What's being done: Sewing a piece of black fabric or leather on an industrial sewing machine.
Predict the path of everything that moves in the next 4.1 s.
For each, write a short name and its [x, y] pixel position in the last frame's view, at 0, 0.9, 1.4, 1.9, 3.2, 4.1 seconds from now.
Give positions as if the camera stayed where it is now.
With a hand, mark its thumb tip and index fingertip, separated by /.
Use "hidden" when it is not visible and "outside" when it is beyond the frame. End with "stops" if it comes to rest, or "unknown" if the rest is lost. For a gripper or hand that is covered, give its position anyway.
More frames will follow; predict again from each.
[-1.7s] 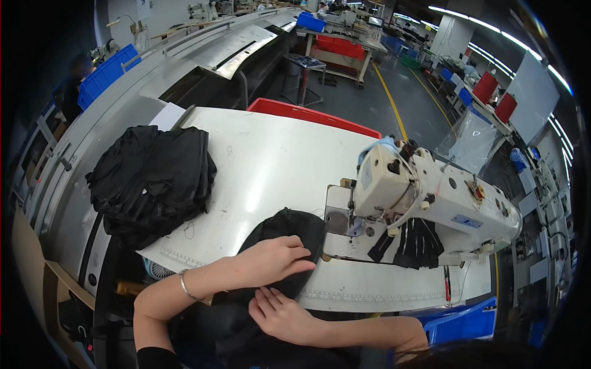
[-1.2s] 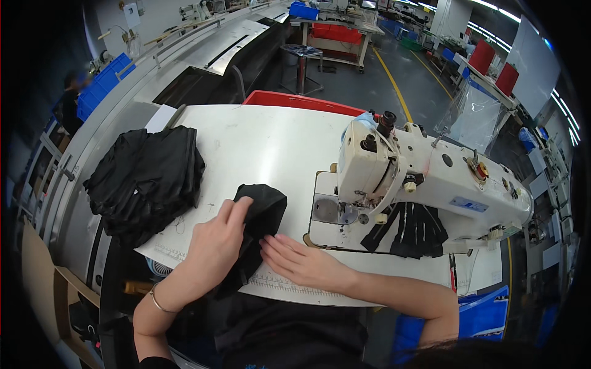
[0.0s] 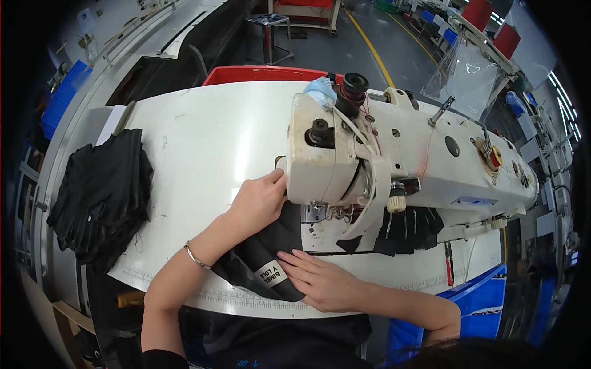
black fabric pouch with white label: [263, 251] [272, 241] [265, 227] stops
black zipper: hidden hidden hidden hidden [349, 304] [300, 342]
left hand: [285, 200]/[285, 184] [301, 168]/[306, 148] [238, 201]/[238, 194] [353, 247]/[381, 225] [338, 320]/[351, 297] [164, 300]/[164, 295]
right hand: [300, 296]/[285, 271] [308, 274]/[304, 262] [398, 184]/[400, 177] [403, 160]/[406, 153] [345, 324]/[346, 309] [413, 324]/[413, 317]

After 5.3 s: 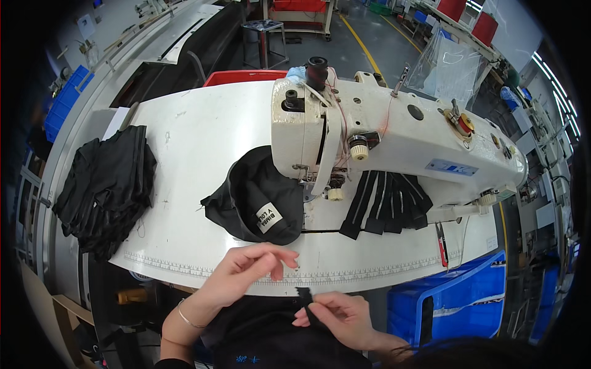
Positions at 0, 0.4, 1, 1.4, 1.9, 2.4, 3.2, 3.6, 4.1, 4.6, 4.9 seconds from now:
black fabric pouch with white label: [256, 198] [252, 179] [233, 176] [227, 168] [222, 173] [223, 176] [224, 177] [233, 172] [234, 168] [248, 167] [245, 167]
black zipper: [307, 309] [312, 254] [304, 255] [300, 257] [299, 261] [300, 261] [301, 260] [301, 253] [302, 252] [299, 248] [300, 247]
left hand: [283, 266]/[296, 262] [276, 231]/[281, 212] [279, 231]/[291, 215] [278, 221]/[291, 205] [274, 234]/[288, 219] [272, 237]/[287, 222] [276, 232]/[290, 218] [279, 225]/[292, 211] [281, 221]/[290, 206] [261, 226]/[271, 206] [279, 222]/[290, 206]
right hand: [316, 307]/[304, 302] [325, 250]/[313, 228] [315, 243]/[307, 225] [312, 246]/[308, 230] [317, 247]/[312, 231] [315, 246]/[310, 227] [309, 247]/[303, 238] [318, 230]/[307, 214] [320, 231]/[307, 218] [322, 233]/[307, 219] [307, 228]/[302, 218]

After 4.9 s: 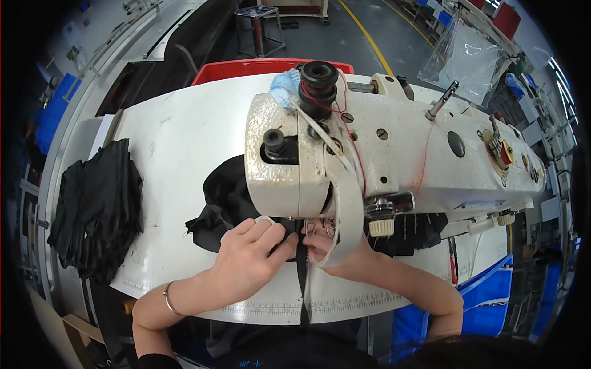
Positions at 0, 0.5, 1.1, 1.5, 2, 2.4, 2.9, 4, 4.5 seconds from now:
black fabric pouch with white label: [231, 203] [207, 220] [213, 246] [215, 207] [257, 248] [253, 251] [254, 251] [261, 254] [262, 258]
black zipper: [302, 272] [299, 285] [300, 289] [301, 273] [310, 271] [315, 272] [311, 271] [304, 278] [303, 279]
left hand: [278, 252]/[289, 236] [269, 253]/[285, 237] [277, 273]/[291, 256] [270, 251]/[285, 235] [273, 329]/[271, 322] [263, 317]/[270, 304] [259, 318]/[270, 303] [281, 323]/[292, 313] [279, 322]/[292, 310]
right hand: [310, 251]/[304, 241] [320, 283]/[318, 274] [316, 279]/[313, 273] [319, 259]/[304, 247] [311, 314]/[303, 286] [327, 315]/[328, 295] [328, 328]/[333, 329] [315, 335]/[309, 321] [314, 336]/[309, 322]

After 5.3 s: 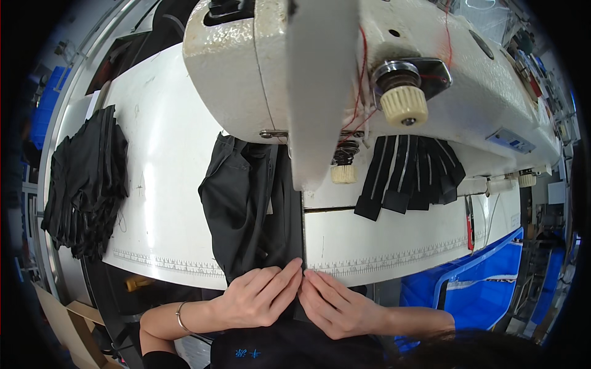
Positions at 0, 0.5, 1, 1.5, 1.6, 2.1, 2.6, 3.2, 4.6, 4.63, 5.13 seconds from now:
black fabric pouch with white label: [253, 208] [252, 203] hidden hidden hidden [206, 108] [210, 93] [201, 234] [177, 227] [177, 227] [203, 151]
black zipper: [298, 235] [295, 204] hidden hidden hidden [309, 207] [327, 224] [256, 316] [252, 237] [254, 236] [285, 219]
left hand: [281, 286]/[292, 271] [282, 251]/[292, 232] [270, 205]/[285, 184] [267, 217]/[283, 189] [265, 215]/[284, 189] [274, 207]/[286, 192] [267, 182]/[284, 164] [258, 255]/[272, 236] [260, 228]/[268, 207] [262, 224]/[268, 202] [286, 137]/[298, 113]
right hand: [316, 306]/[309, 290] [319, 275]/[313, 258] [317, 231]/[310, 213] [323, 231]/[313, 211] [322, 227]/[314, 210] [334, 192]/[327, 184] [318, 197]/[306, 179] [287, 319]/[273, 307] [291, 259]/[275, 250] [293, 263]/[276, 252] [333, 193]/[306, 179]

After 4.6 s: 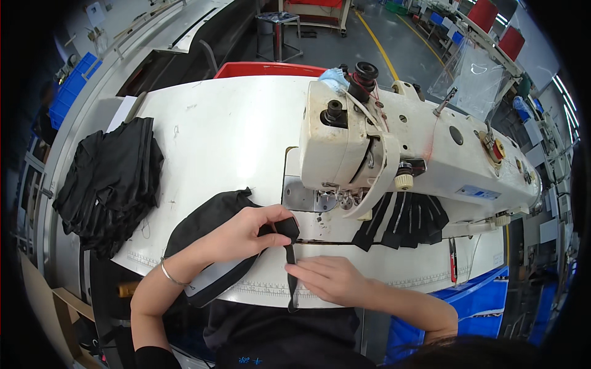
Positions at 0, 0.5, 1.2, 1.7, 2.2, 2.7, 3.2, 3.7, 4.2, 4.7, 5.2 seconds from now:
black fabric pouch with white label: [212, 242] [242, 183] [244, 180] [246, 185] [236, 187] [244, 193] [229, 187] [214, 202] [214, 217] [214, 225] [216, 228]
black zipper: [290, 254] [311, 245] [315, 240] [318, 274] [318, 274] [318, 274] [312, 248] [309, 260] hidden hidden hidden
left hand: [288, 249]/[294, 232] [311, 183]/[323, 165] [256, 247]/[267, 217] [212, 193]/[246, 162] [282, 227]/[287, 206] [291, 210]/[296, 192] [285, 223]/[297, 210] [283, 234]/[297, 218] [285, 233]/[298, 216] [290, 228]/[298, 220] [289, 236]/[298, 224]
right hand: [308, 283]/[295, 273] [342, 232]/[322, 218] [315, 312]/[301, 293] [268, 206]/[267, 176] [287, 235]/[284, 223] [294, 335]/[270, 304] [317, 248]/[314, 228] [318, 247]/[322, 239] [324, 250]/[327, 239] [327, 245]/[330, 234] [323, 245]/[325, 234]

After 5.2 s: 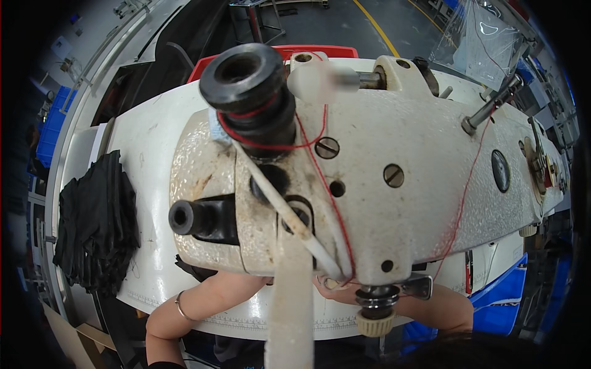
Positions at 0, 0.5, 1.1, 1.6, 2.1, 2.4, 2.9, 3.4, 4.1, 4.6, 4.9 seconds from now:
black fabric pouch with white label: [192, 269] [201, 248] [196, 228] [205, 225] [207, 224] [212, 216] [212, 217] [214, 224] [200, 262] [201, 271] [199, 231]
left hand: [274, 265]/[282, 251] [280, 267]/[290, 246] [278, 269]/[289, 256] [280, 253]/[291, 238] [278, 257]/[290, 243] [276, 251]/[286, 239] [276, 257]/[286, 241] [265, 260]/[271, 248] [280, 284]/[292, 270] [281, 282]/[294, 272] [275, 253]/[287, 242]
right hand: [314, 270]/[315, 259] [320, 277]/[316, 275] [306, 269]/[305, 256] [331, 260]/[304, 249] [314, 270]/[297, 252] [316, 269]/[299, 252] [327, 268]/[313, 242] [312, 272]/[303, 257] [314, 292]/[293, 279] [315, 280]/[300, 268] [324, 273]/[312, 256]

